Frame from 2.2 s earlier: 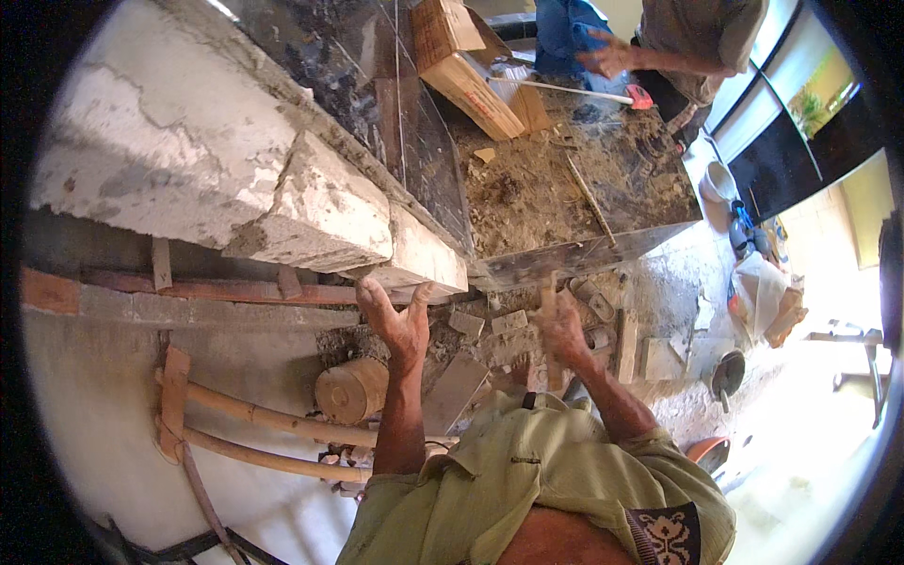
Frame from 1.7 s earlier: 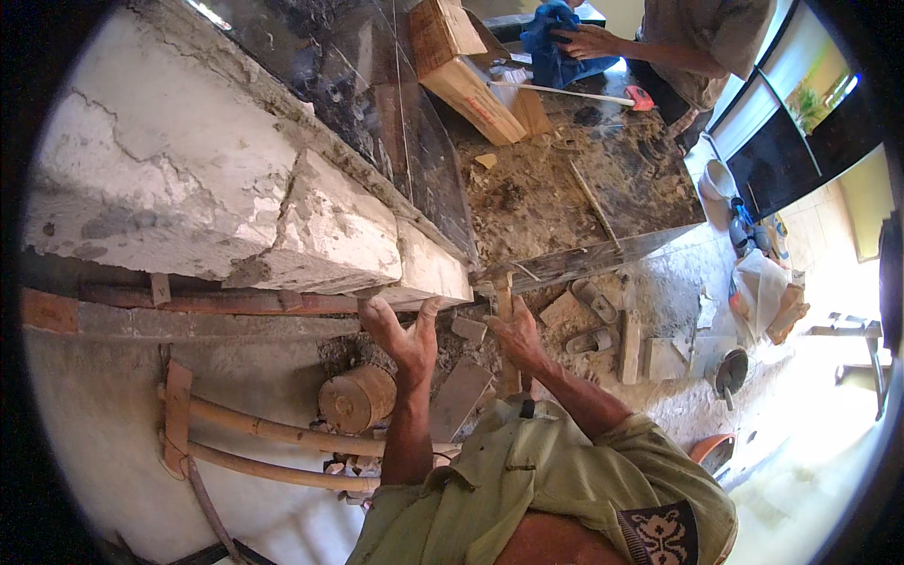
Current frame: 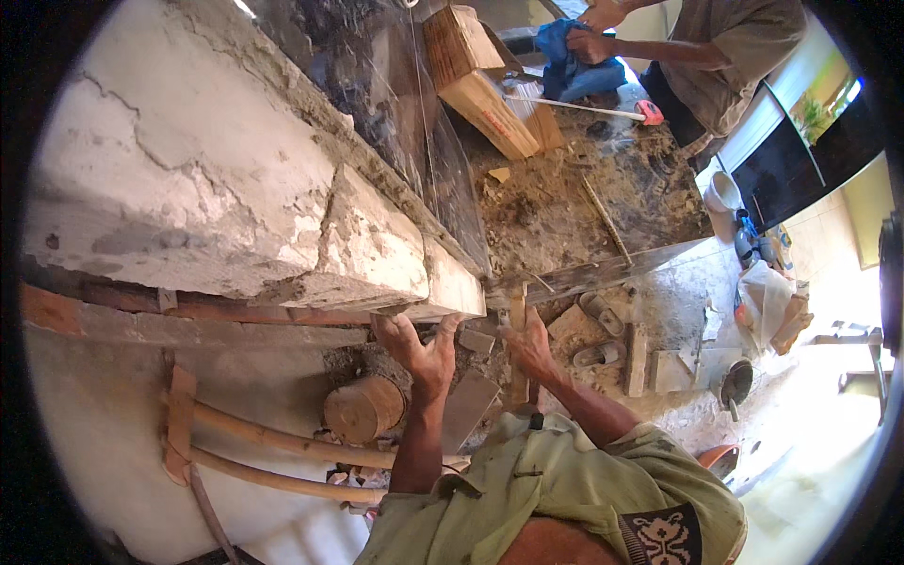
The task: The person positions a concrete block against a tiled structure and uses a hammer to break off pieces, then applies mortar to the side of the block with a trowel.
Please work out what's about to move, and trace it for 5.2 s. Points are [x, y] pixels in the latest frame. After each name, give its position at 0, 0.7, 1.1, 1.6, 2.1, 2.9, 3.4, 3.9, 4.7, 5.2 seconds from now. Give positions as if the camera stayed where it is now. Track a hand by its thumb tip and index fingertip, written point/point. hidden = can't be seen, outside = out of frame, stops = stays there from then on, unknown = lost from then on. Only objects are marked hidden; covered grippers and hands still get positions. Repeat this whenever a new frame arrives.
wooden-handled hammer: [517, 322] [513, 320] [512, 319] [556, 330] [514, 362] [495, 348] [500, 365] [509, 357] [640, 374] [654, 382]
left hand: [450, 317]/[393, 308] [445, 319]/[386, 307] [441, 318]/[382, 309] [453, 311]/[398, 302] [440, 311]/[399, 302] [434, 312]/[393, 304] [439, 310]/[396, 302] [445, 309]/[375, 298] [489, 309]/[450, 292] [490, 331]/[464, 318]
right hand: [503, 328]/[513, 314] [502, 327]/[515, 310] [501, 331]/[514, 312] [543, 342]/[552, 327] [537, 371]/[524, 350] [512, 352]/[506, 341] [518, 367]/[510, 357] [522, 359]/[512, 349] [642, 378]/[645, 372] [659, 387]/[662, 379]

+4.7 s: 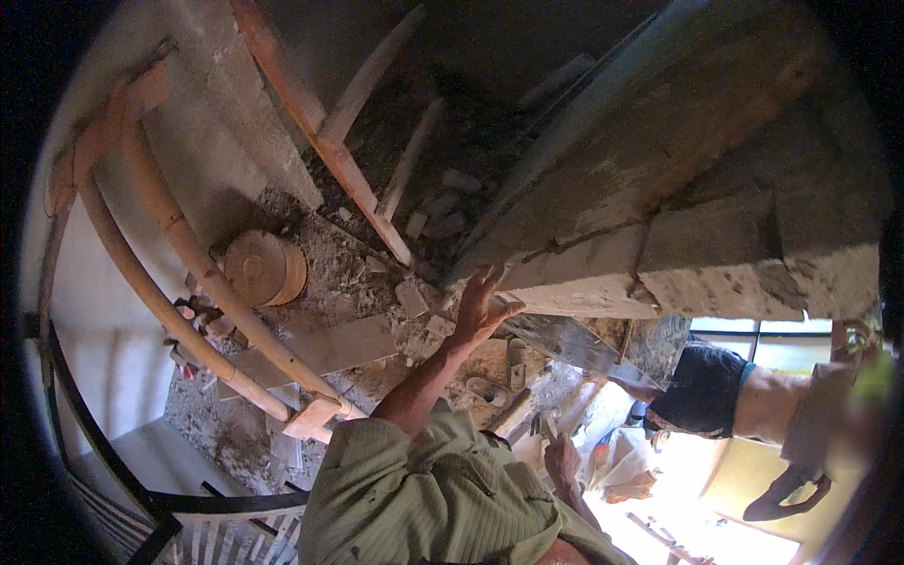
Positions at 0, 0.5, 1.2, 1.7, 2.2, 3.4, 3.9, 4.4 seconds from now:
wooden-handled hammer: [554, 441] [552, 453] [536, 453] [519, 488] [512, 530] [532, 465] [519, 455] hidden
left hand: [522, 308]/[503, 266] [496, 323]/[473, 289] [444, 310]/[427, 307] [460, 381]/[439, 367] [528, 411]/[518, 398] [431, 437]/[413, 424] [440, 390]/[425, 378] [412, 394]/[398, 384]
right hand: [553, 445]/[559, 442] [554, 460]/[559, 455] [535, 464]/[538, 463] [512, 501]/[510, 501] [506, 535]/[503, 534] [528, 470]/[531, 462] [514, 462]/[521, 460] [509, 420]/[523, 412]

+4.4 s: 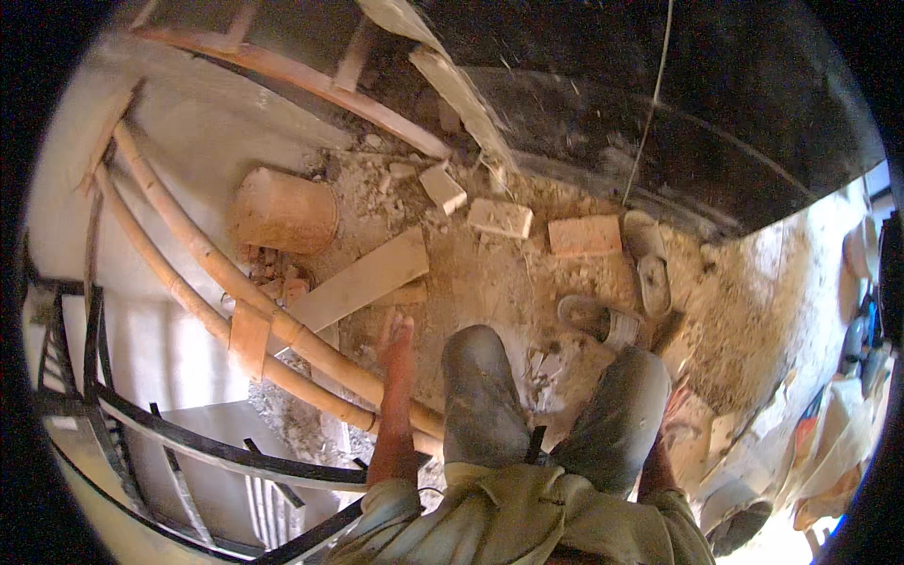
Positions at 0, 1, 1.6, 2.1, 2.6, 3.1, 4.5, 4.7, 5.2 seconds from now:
long concrete block: [672, 343] [722, 358] [631, 213] [518, 232] [532, 213] [544, 226] [541, 304] [515, 276] [489, 242]
left hand: [405, 320]/[394, 310] [488, 303]/[479, 278] [498, 247]/[510, 185] [476, 222]/[519, 206] [512, 266]/[543, 257] [493, 266]/[520, 269] [407, 233]/[458, 193] [378, 222]/[415, 180] [486, 250]/[430, 169]
right hand: [651, 383]/[675, 367] [710, 365]/[746, 354] [623, 279]/[672, 202] [505, 264]/[530, 186] [524, 199]/[530, 177] [569, 188]/[554, 186] [589, 282]/[559, 276] [600, 290]/[573, 283] [734, 365]/[720, 349]

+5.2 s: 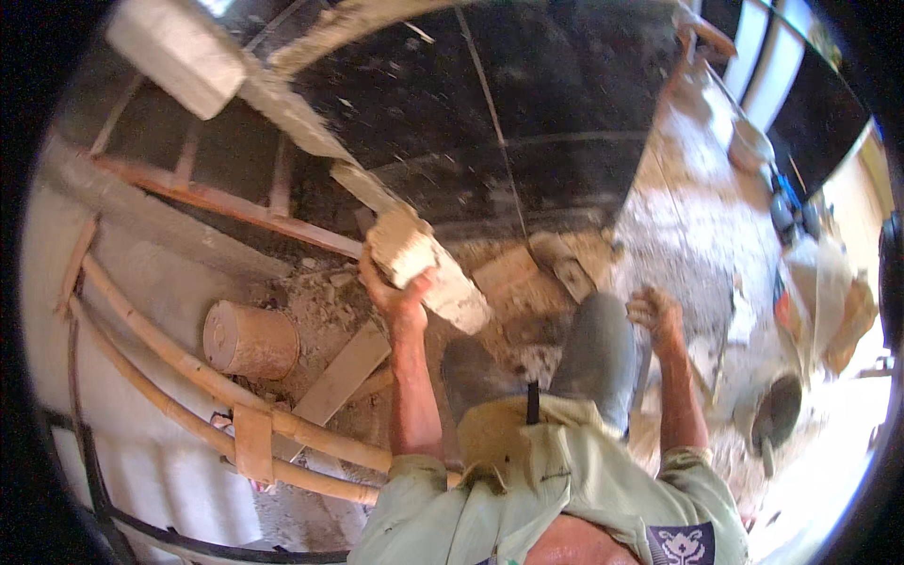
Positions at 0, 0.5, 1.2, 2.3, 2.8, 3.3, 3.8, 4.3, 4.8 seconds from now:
long concrete block: [428, 271] [460, 288] [496, 290] [482, 303] [475, 299] [487, 297] [481, 303] [478, 303] [476, 319]
metal trowel: [767, 449] [767, 449] [767, 449] [765, 458] hidden hidden hidden [542, 262] [488, 322]
left hand: [427, 272]/[376, 239] [455, 284]/[422, 263] [488, 288]/[456, 268] [476, 321]/[441, 291] [476, 320]/[438, 289] [481, 311]/[447, 282] [485, 317]/[443, 286] [482, 318]/[444, 284] [475, 346]/[436, 319]
right hand: [656, 289]/[642, 289] [676, 401]/[687, 392] [675, 414]/[689, 407] [764, 472]/[765, 473] [761, 405]/[769, 400] [726, 367]/[734, 361] [746, 369]/[754, 363] [568, 331]/[578, 319] [516, 376]/[524, 364]

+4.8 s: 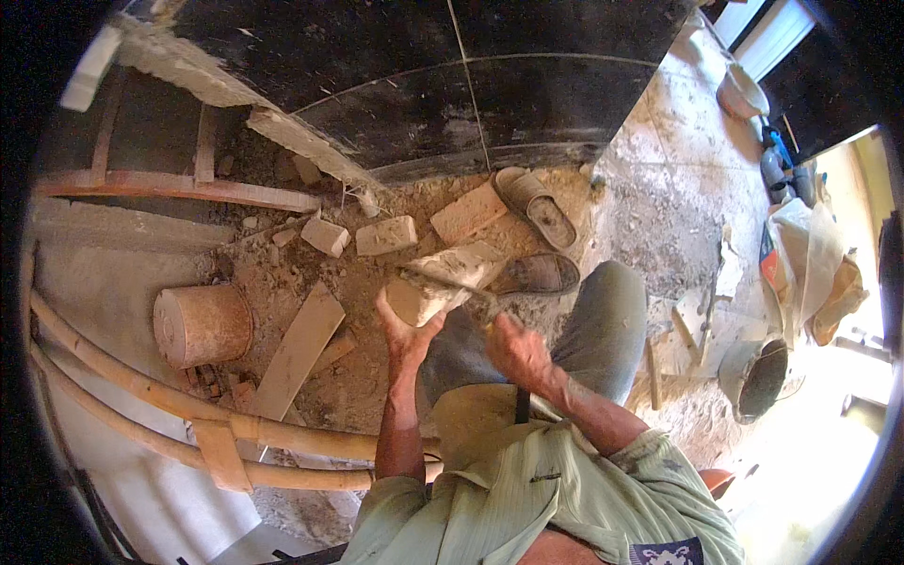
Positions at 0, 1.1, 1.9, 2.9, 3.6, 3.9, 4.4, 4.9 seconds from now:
long concrete block: [442, 281] [418, 274] [386, 239] [410, 239] [414, 252] [439, 250] [431, 250] [409, 261]
metal trowel: [459, 288] [474, 252] [445, 216] [468, 245] [472, 225] [499, 220] [490, 229] [433, 251]
left hand: [445, 315]/[395, 284] [398, 300]/[360, 289] [368, 267]/[330, 252] [422, 272]/[371, 238] [418, 286]/[368, 260] [441, 300]/[393, 259] [439, 292]/[383, 259] [409, 304]/[353, 280]
right hand: [495, 343]/[503, 329] [504, 292]/[506, 285] [486, 271]/[488, 257] [479, 268]/[487, 255] [499, 284]/[497, 251] [512, 281]/[517, 259] [507, 289]/[511, 269] [477, 300]/[481, 285]

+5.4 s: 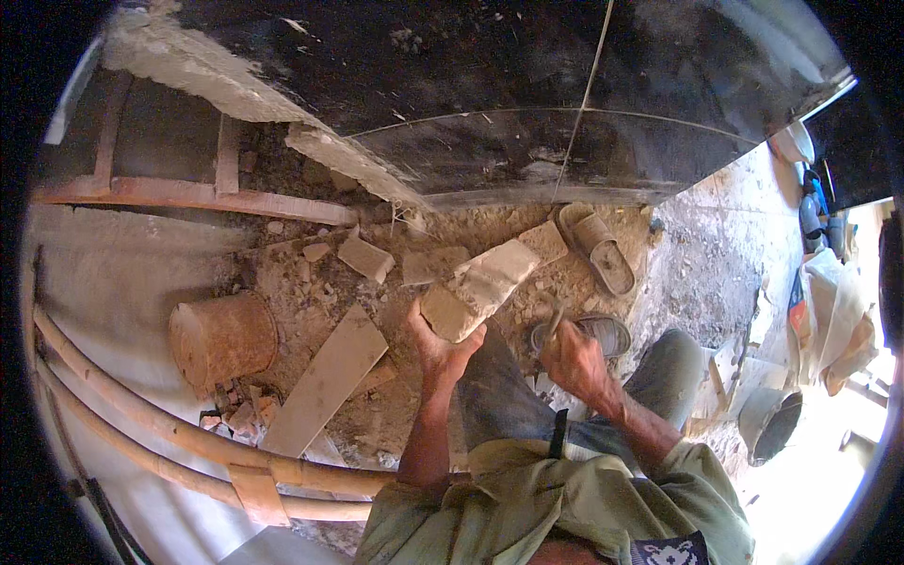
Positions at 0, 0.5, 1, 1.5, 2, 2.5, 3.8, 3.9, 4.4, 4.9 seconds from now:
metal trowel: [552, 322] [525, 270] [514, 272] [482, 289] [545, 254] [539, 245] [507, 266] [525, 257] [478, 249] [516, 249]
left hand: [482, 323]/[422, 295] [485, 308]/[428, 274] [485, 318]/[430, 286] [481, 327]/[428, 295] [483, 324]/[424, 286] [478, 312]/[417, 276] [456, 300]/[418, 282] [458, 301]/[420, 282] [448, 328]/[410, 310] [460, 332]/[406, 298]
right hand: [547, 349]/[556, 326] [557, 339]/[564, 315] [544, 339]/[557, 319] [533, 351]/[541, 328] [559, 319]/[567, 302] [555, 293]/[561, 276] [520, 322]/[531, 312] [528, 307]/[537, 298] [511, 317]/[516, 306] [535, 320]/[545, 304]

